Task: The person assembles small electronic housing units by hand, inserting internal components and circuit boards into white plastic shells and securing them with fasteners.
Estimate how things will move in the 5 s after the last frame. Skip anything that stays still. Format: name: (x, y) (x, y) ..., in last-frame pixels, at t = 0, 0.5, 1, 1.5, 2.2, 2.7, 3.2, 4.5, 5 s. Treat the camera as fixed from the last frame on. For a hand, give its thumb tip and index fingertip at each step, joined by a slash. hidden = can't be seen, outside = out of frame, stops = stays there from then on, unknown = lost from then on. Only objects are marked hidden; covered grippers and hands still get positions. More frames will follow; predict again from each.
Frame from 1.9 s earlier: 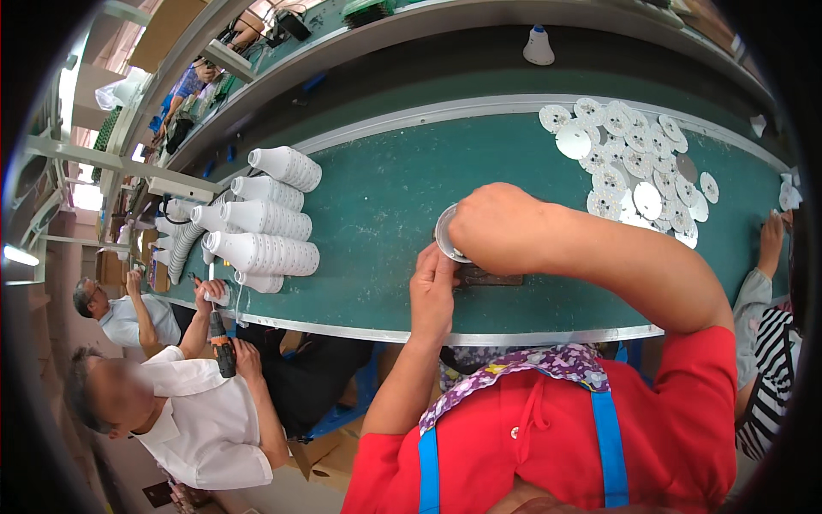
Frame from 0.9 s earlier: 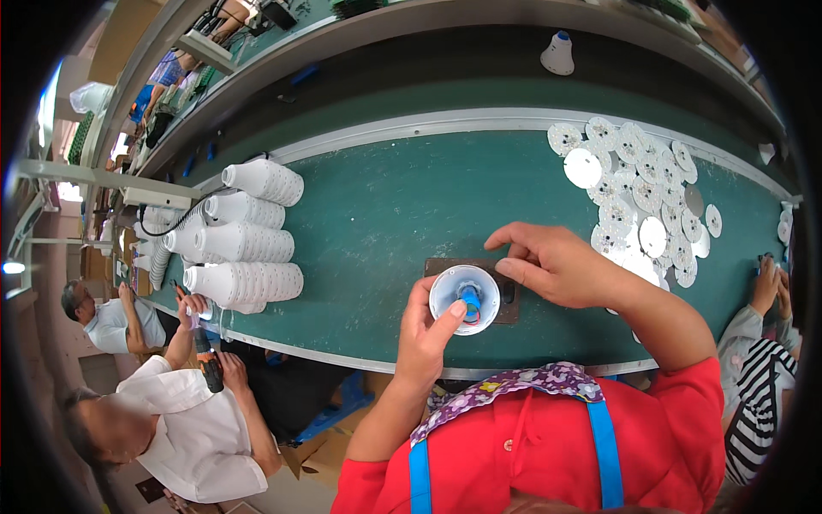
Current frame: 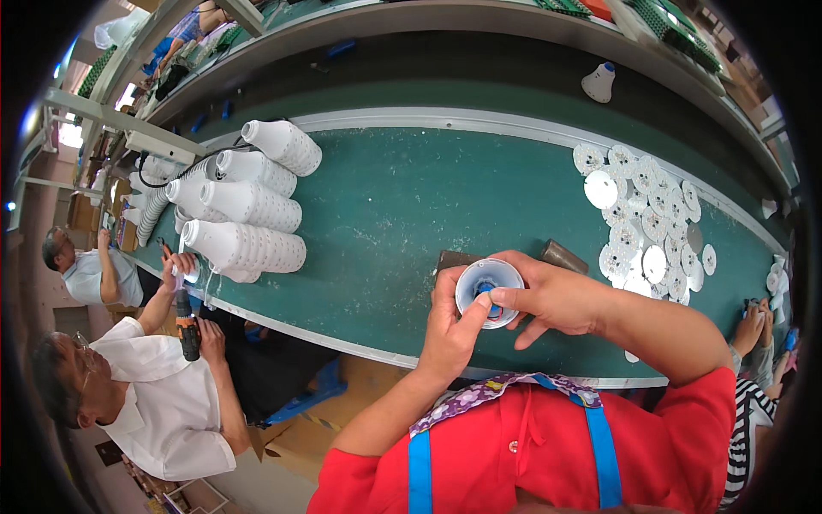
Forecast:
white plastic bulb housing: (489, 293) (492, 293) (490, 284) (493, 278) (494, 280) (494, 280) (443, 242) (721, 305) (721, 293)
blue battery with circuit board: (488, 296) (491, 299) (490, 290) (486, 291) (489, 289) (491, 287) (494, 271) hidden (708, 301)
brown metal cylinder: (564, 258) (564, 258) (554, 251) (512, 291) (497, 291) (538, 270) (567, 275) (575, 281) (575, 281)
blue battery with circuit board: (340, 49) (340, 49) (340, 49) (340, 49) (340, 49) (340, 49) (340, 49) (340, 49) (389, 77)
left hand: (483, 296)/(477, 277) (483, 289)/(481, 274) (499, 306)/(474, 268) (493, 300)/(481, 263) (493, 304)/(480, 263) (492, 300)/(480, 263) (467, 261)/(455, 223) (356, 70)/(330, 80) (364, 66)/(355, 76)
right hand: (492, 297)/(485, 278) (491, 291)/(486, 277) (555, 273)/(558, 232) (529, 310)/(497, 280) (517, 310)/(486, 276) (537, 296)/(516, 253) (568, 288)/(573, 254) (714, 320)/(718, 322) (702, 316)/(711, 313)

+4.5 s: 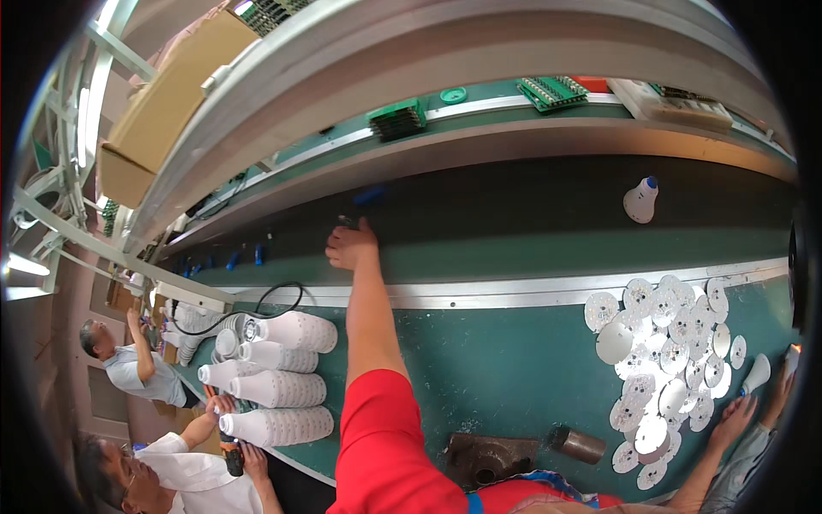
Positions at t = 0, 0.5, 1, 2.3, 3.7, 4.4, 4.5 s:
blue battery with circuit board: (369, 197) (378, 253) (548, 496) (598, 486) (582, 503) hidden hidden
white plastic bulb housing: (272, 430) (272, 430) (272, 430) (272, 430) (324, 423) (492, 485) (494, 490)
left hand: (365, 222)/(343, 234) (364, 240)/(359, 249) (508, 502)/(512, 505) (293, 436)/(268, 438) (336, 438)/(321, 423) (465, 501)/(478, 468) (470, 507)/(475, 471)
right hand: (748, 395)/(754, 391) (735, 399)/(746, 390) (623, 480)/(635, 457) (613, 453)/(600, 454) (588, 478)/(577, 479) (518, 513)/(515, 507) (519, 512)/(515, 506)

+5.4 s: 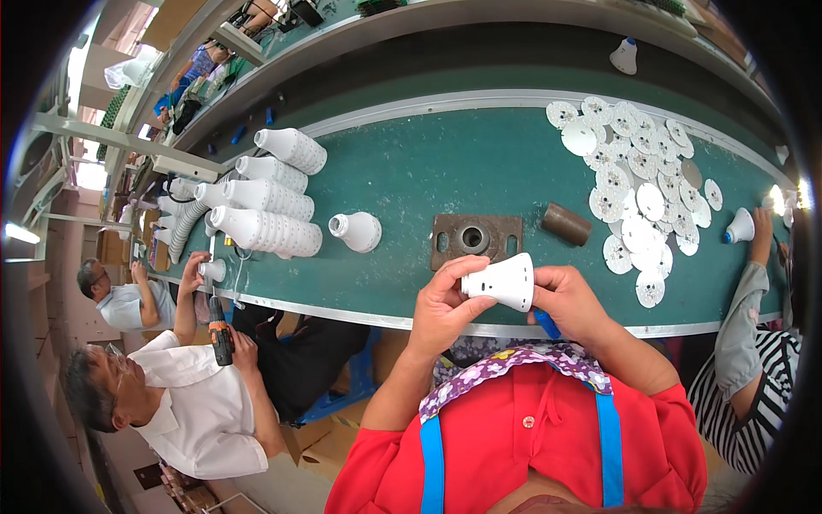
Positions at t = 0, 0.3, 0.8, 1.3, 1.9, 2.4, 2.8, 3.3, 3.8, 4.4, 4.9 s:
blue battery with circuit board: (547, 324) (547, 325) (547, 323) (546, 322) (544, 327) (542, 303) (540, 285) (537, 261) (523, 270) (509, 292) (489, 263)
white plastic bulb housing: (502, 281) (505, 285) (504, 289) (507, 291) (507, 295) (500, 284) (498, 282) (481, 265) (482, 276) (479, 281) (496, 285)
right hand: (521, 291)/(510, 293) (522, 291)/(510, 298) (521, 294)/(510, 299) (523, 293)/(511, 298) (530, 297)/(515, 304) (519, 303)/(507, 296) (514, 305)/(504, 292) (545, 297)/(534, 278) (529, 313)/(527, 304) (518, 311)/(510, 284) (524, 312)/(516, 294)

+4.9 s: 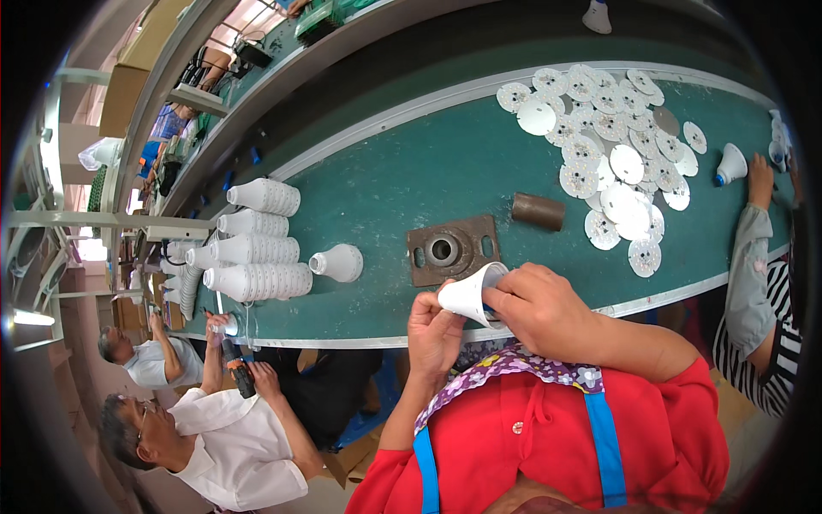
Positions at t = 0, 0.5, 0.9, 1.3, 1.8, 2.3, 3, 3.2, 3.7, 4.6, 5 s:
brown metal cylinder: (538, 212) (538, 212) (538, 212) (538, 212) (538, 212) (538, 212) (538, 212) (538, 212) (537, 196) (423, 232) (430, 213)
blue battery with circuit board: (453, 278) (429, 255) (427, 254) (425, 252) (425, 249) (425, 249) (427, 249) (429, 250) stops
white plastic bulb housing: (473, 293) (428, 241) (405, 256) (413, 250) (415, 246) (415, 245) (417, 247) (420, 245) (434, 244) stops
left hand: (449, 310)/(438, 307) (430, 260)/(429, 245) (423, 261)/(423, 242) (430, 249)/(430, 235) (432, 257)/(436, 238) (424, 258)/(431, 240) (441, 263)/(441, 243) (434, 252)/(441, 233) (464, 266)/(438, 238) (463, 265)/(437, 234) (462, 266)/(434, 233)
right hand: (504, 316)/(491, 300) (468, 248)/(454, 240) (450, 263)/(444, 257) (439, 234)/(417, 216) (435, 247)/(434, 239) (430, 249)/(429, 243) (436, 250)/(431, 237) (444, 241)/(441, 232) (538, 221)/(523, 170) (441, 255)/(385, 229) (447, 237)/(390, 204)

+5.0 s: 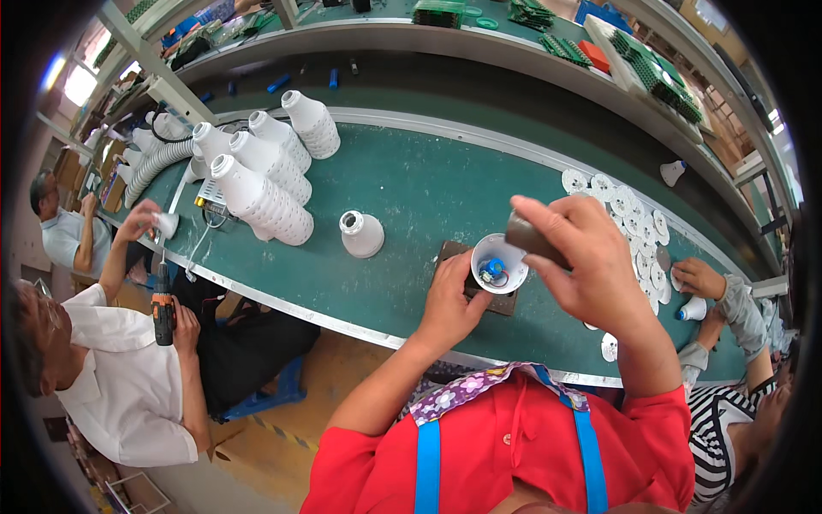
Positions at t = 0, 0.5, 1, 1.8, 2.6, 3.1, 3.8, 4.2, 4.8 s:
brown metal cylinder: (536, 239) (548, 270) stops
blue battery with circuit board: (495, 267) (488, 268) (539, 274) (664, 300) (674, 307) stops
white plastic bulb housing: (498, 263) (489, 266) (529, 227) (675, 288) (686, 299) stops
white plastic bulb housing: (361, 233) (361, 233) (361, 233) (361, 233) (364, 225) (382, 226) (335, 242) (363, 257) (464, 377)
blue battery with circuit board: (334, 78) (334, 78) (334, 78) (334, 78) (334, 78) (334, 78) (376, 81) (386, 160) (529, 338)
left hand: (488, 293)/(482, 253) (484, 287)/(480, 257) (517, 243)/(521, 239) (383, 237)/(371, 210) (371, 228)/(347, 211) (391, 233)/(363, 217) (331, 249)/(323, 234) (325, 263)/(361, 227) (472, 385)/(481, 336)
right hand: (537, 265)/(522, 214) (543, 284)/(553, 243) (572, 271)/(569, 238) (676, 299)/(660, 287) (589, 274)/(592, 253) (417, 155)/(416, 143) (388, 96)/(390, 84) (422, 177)/(399, 159) (503, 329)/(495, 307)

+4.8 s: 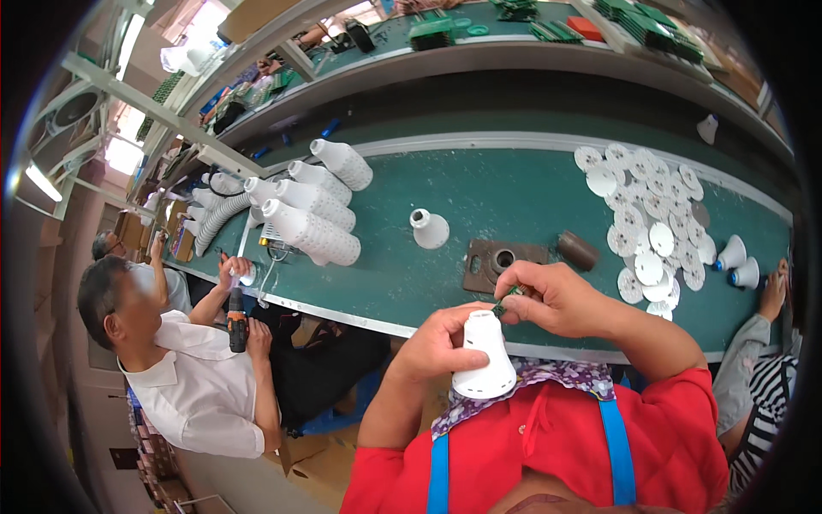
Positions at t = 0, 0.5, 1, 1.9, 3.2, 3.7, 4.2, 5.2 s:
white plastic bulb housing: (483, 356) (456, 289) (485, 305) (509, 314) (519, 325) (521, 325) (525, 328) (525, 320)
blue battery with circuit board: (509, 302) (539, 331) (530, 309) (545, 345) (540, 345) stops
left hand: (484, 360)/(502, 320) (415, 286)/(445, 271) (470, 313)/(459, 279) (496, 339)/(484, 296) (497, 338)/(498, 305) (497, 339)/(500, 306) (499, 340)/(503, 309) (476, 307)/(502, 312)
right hand: (511, 307)/(504, 288) (538, 298)/(531, 294) (522, 312)/(519, 299) (528, 316)/(519, 309) (536, 328)/(523, 328) (537, 326)/(524, 325) (541, 329)/(526, 328) (539, 306)/(527, 310)

